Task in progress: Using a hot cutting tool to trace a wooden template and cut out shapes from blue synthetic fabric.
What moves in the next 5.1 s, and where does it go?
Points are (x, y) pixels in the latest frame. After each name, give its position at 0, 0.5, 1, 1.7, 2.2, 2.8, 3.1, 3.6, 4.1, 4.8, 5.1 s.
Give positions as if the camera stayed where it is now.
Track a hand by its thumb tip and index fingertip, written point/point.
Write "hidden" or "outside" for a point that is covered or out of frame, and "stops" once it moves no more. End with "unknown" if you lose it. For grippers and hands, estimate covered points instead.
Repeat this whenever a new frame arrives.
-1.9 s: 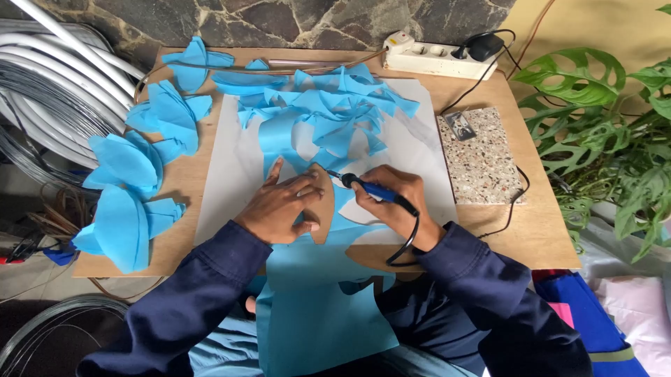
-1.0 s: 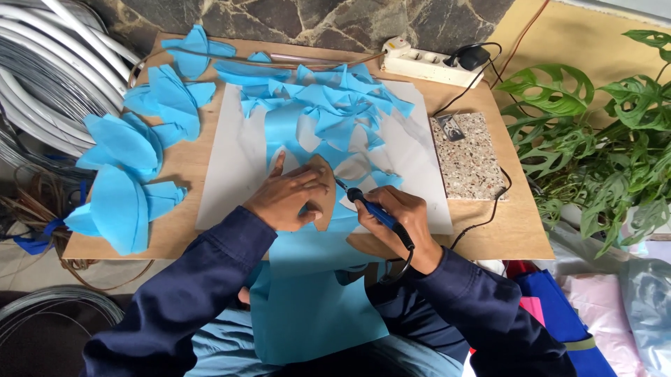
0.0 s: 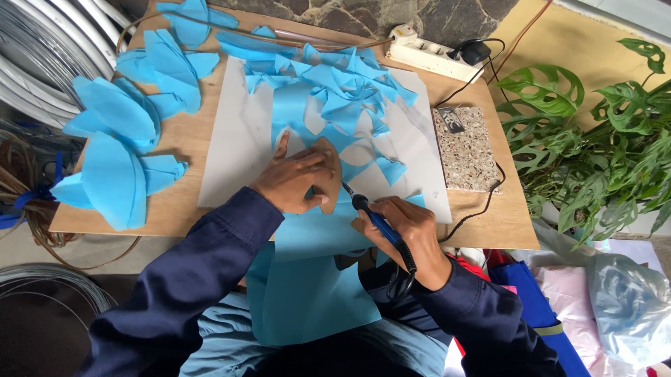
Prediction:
blue and black soldering iron: (380, 223) (378, 234) (382, 240) (426, 219) (421, 217) (417, 208) (417, 203) (400, 166) (391, 157) (386, 191) (381, 204)
right hand: (362, 222)/(367, 209) (348, 222)/(370, 209) (350, 229)/(374, 217) (406, 208)/(412, 202) (401, 205)/(406, 196) (398, 198)/(404, 188) (401, 196)/(405, 185) (386, 156)/(390, 151) (375, 149)/(379, 147) (370, 178)/(374, 177) (361, 191)/(368, 188)

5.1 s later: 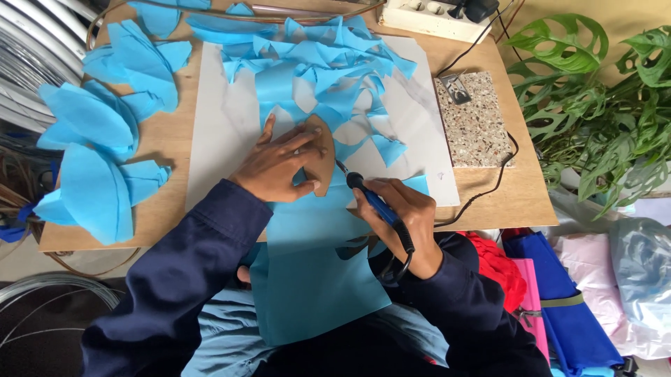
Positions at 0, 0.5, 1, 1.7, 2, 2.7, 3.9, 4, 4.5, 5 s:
blue and black soldering iron: (375, 201) (366, 220) (366, 232) (368, 240) (390, 199) (370, 195) (365, 240) (366, 240) (399, 116) (344, 96)
right hand: (352, 189)/(359, 184) (341, 214)/(351, 199) (346, 226)/(349, 211) (341, 231)/(351, 218) (368, 187)/(372, 185) (350, 180)/(356, 180) (342, 221)/(345, 224) (345, 222)/(348, 225) (371, 104)/(379, 100) (327, 80)/(338, 99)

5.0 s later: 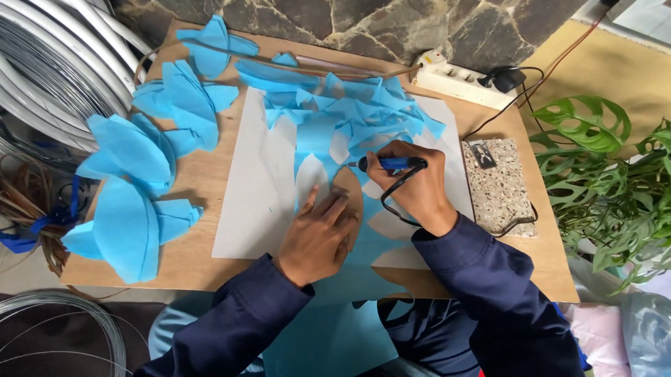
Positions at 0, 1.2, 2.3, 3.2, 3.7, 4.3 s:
blue and black soldering iron: (387, 163) (355, 175) (352, 194) (363, 168) (363, 156) (355, 165)
right hand: (372, 147)/(381, 166) (339, 160)/(354, 177) (339, 180)/(351, 198) (348, 160)/(359, 172) (350, 146)/(361, 161) (341, 153)/(354, 168)

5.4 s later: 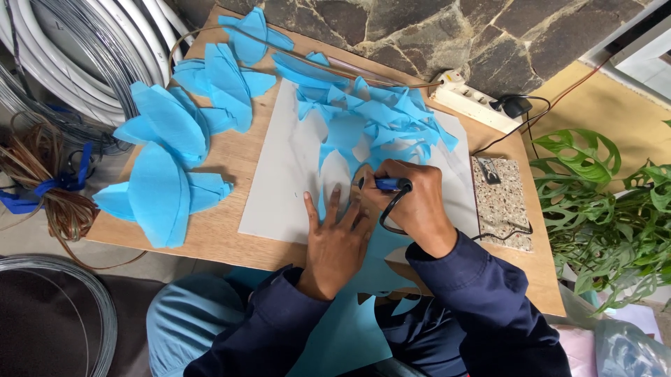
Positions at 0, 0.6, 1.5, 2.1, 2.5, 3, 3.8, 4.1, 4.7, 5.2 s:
blue and black soldering iron: (383, 183) (474, 194) (528, 203) (504, 295) (411, 270) (376, 254) (356, 257) (355, 261) (369, 267) (385, 278)
left hand: (369, 229)/(369, 214) (367, 230)/(366, 217) (364, 230)/(365, 219) (367, 231)/(368, 191) (347, 221)/(365, 177) (348, 222)/(365, 172) (345, 222)/(362, 168) (347, 220)/(362, 167) (347, 225)/(363, 173) (341, 224)/(357, 195)
right hand: (371, 168)/(383, 187) (451, 172)/(453, 170) (525, 205)/(520, 194) (479, 283)/(486, 268) (388, 252)/(399, 243) (355, 242)/(366, 234) (342, 243)/(348, 239) (343, 245)/(348, 241) (353, 254)/(359, 248) (370, 262)/(376, 257)

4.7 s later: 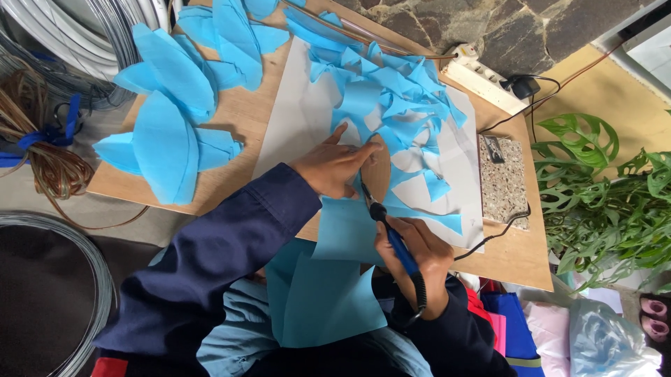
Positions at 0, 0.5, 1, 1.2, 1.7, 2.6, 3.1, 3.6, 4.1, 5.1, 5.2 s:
blue and black soldering iron: (393, 238) (409, 249) (421, 253) (427, 257) (435, 260) (443, 270) (477, 257) (470, 241) (468, 237) (476, 238) (478, 238)
left hand: (359, 198)/(379, 146) (353, 197)/(372, 168) (354, 194)/(368, 186) (354, 194)/(369, 185) (359, 206)/(369, 184) (357, 210)/(372, 182) (359, 206)/(371, 183) (373, 221)/(378, 179) stops
right hand: (377, 224)/(384, 218) (395, 232)/(401, 228) (407, 239)/(413, 235) (410, 243)/(416, 237) (420, 245)/(422, 239) (428, 253)/(430, 250) (462, 241)/(465, 238) (451, 230)/(456, 230) (450, 226)/(452, 226) (455, 225)/(460, 228) (457, 225)/(461, 227)

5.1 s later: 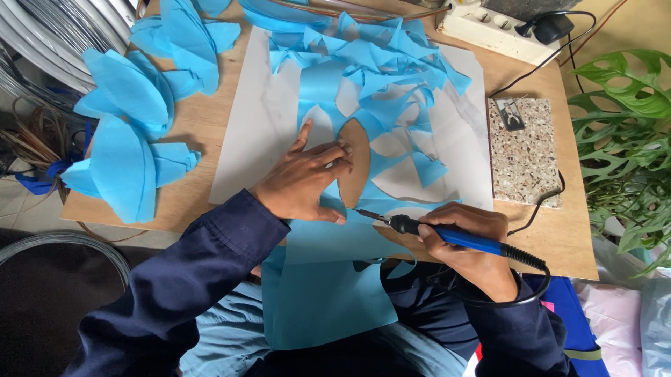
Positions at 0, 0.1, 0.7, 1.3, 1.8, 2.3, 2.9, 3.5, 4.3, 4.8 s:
blue and black soldering iron: (448, 235) (448, 235) (441, 235) (448, 237) (538, 238) (544, 158) (530, 150) stops
left hand: (344, 220)/(345, 173) (343, 220)/(346, 173) (343, 222)/(345, 174) (344, 222)/(345, 174) (339, 227)/(343, 173) (354, 208)/(350, 171) (351, 180)/(344, 182) (350, 186)/(354, 163) (348, 191)/(351, 165) (350, 192)/(353, 165)
right hand: (418, 222)/(424, 225) (420, 222)/(424, 225) (410, 224)/(416, 224) (417, 224)/(423, 227) (506, 218)/(511, 211) (541, 154)/(537, 143) (460, 211)/(463, 181) (347, 269)/(340, 246) (318, 263)/(313, 236) (363, 241)/(367, 212)

